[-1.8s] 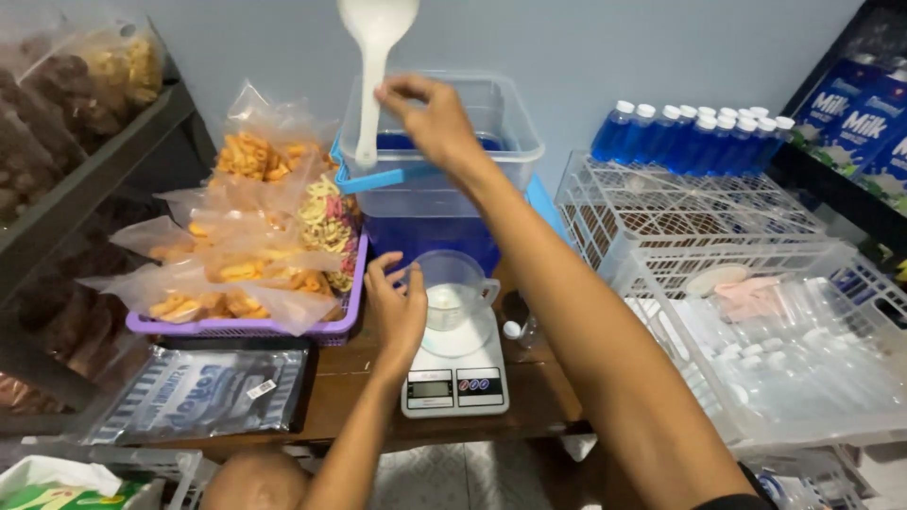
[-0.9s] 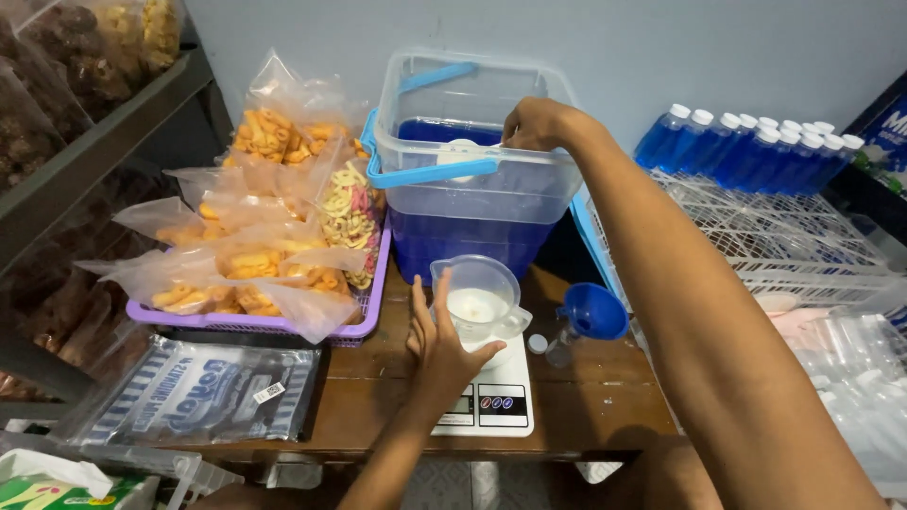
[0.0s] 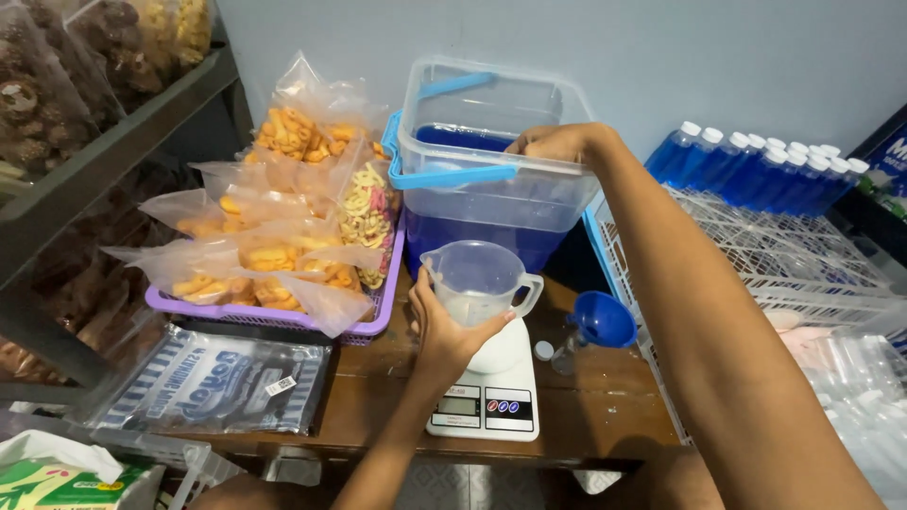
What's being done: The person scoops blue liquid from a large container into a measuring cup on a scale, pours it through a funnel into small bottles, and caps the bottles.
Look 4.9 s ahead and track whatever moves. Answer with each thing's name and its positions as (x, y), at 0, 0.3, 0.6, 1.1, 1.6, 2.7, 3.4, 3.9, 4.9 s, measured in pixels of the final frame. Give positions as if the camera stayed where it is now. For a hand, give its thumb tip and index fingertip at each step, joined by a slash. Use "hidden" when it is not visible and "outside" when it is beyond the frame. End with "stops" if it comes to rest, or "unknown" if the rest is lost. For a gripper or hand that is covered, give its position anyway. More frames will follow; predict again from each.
white plastic ladle: (488, 144) (489, 138) (518, 114) (545, 154) (550, 200) (545, 175) (513, 156) (503, 181) (499, 133)
clear plastic measuring cup: (475, 283) (485, 268) (495, 240) (510, 226) (507, 228) (514, 228) (511, 241) (519, 242) (517, 233)
left hand: (512, 323)/(423, 265) (530, 306)/(427, 240) (537, 275)/(431, 219) (560, 261)/(450, 200) (557, 259)/(448, 200) (505, 239)/(466, 207) (457, 232)/(468, 219) (461, 231)/(471, 221) (464, 230)/(483, 222)
right hand: (508, 170)/(505, 180) (524, 139)/(521, 154) (563, 117)/(553, 136) (588, 149)/(595, 169) (598, 196)/(588, 210) (584, 182)/(585, 173) (546, 140)/(538, 138) (501, 173)/(522, 166) (533, 131)/(536, 144)

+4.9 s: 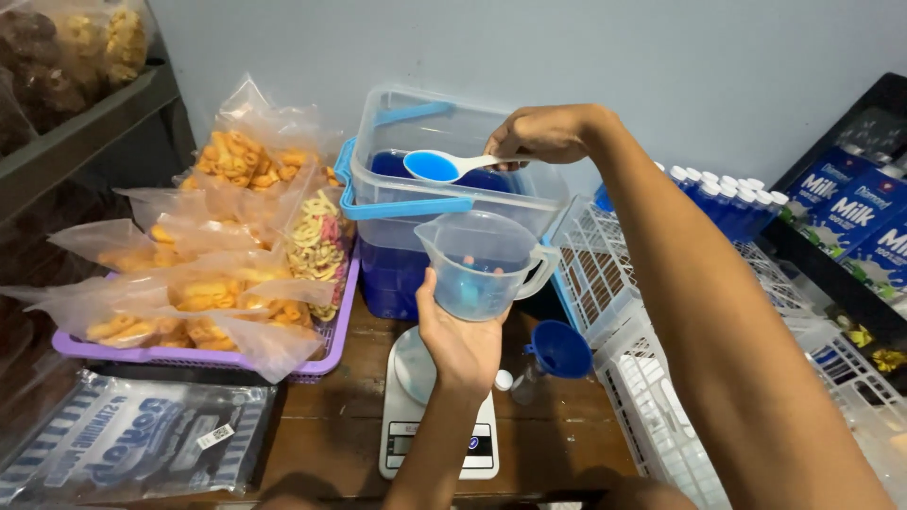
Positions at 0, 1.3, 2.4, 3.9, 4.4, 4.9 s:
white plastic ladle: (461, 164) (507, 220) (474, 200) (474, 150) (506, 179) (512, 204)
left hand: (427, 265)/(446, 254) (427, 249)/(452, 246) (435, 258)/(444, 244) (436, 262)/(458, 245) (434, 262)/(459, 243) (437, 244)/(450, 239)
right hand: (495, 163)/(497, 176) (542, 201)/(543, 219) (499, 182)/(494, 177) (513, 146)/(506, 161) (544, 166)/(529, 187) (542, 194)/(546, 211)

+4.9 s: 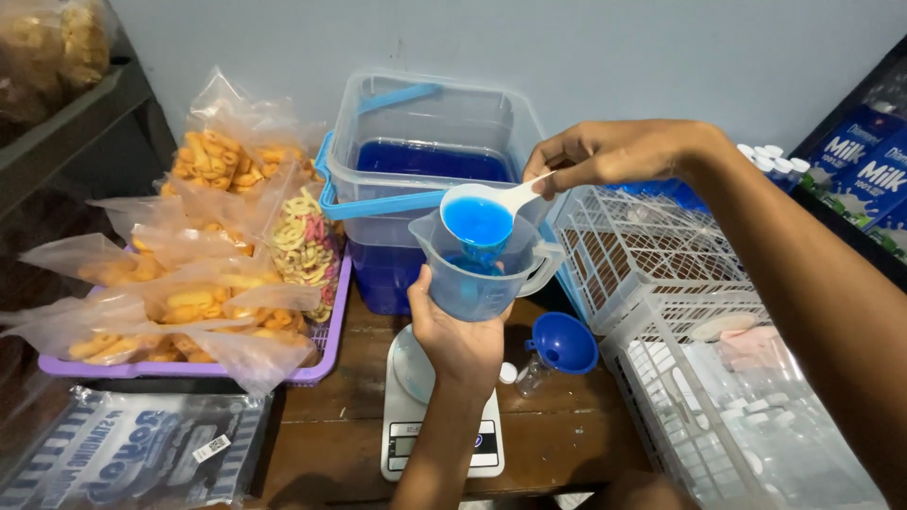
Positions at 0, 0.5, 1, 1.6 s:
white plastic ladle: (505, 201) (502, 203) (518, 225) (494, 289)
clear plastic measuring cup: (479, 266) (478, 266) (468, 267) (445, 314)
left hand: (424, 251)/(441, 241) (424, 254)/(439, 237) (416, 261)/(424, 238) (390, 290)/(413, 275)
right hand: (537, 189)/(543, 207) (536, 193)/(535, 203) (532, 271)/(532, 243) (508, 306)/(498, 290)

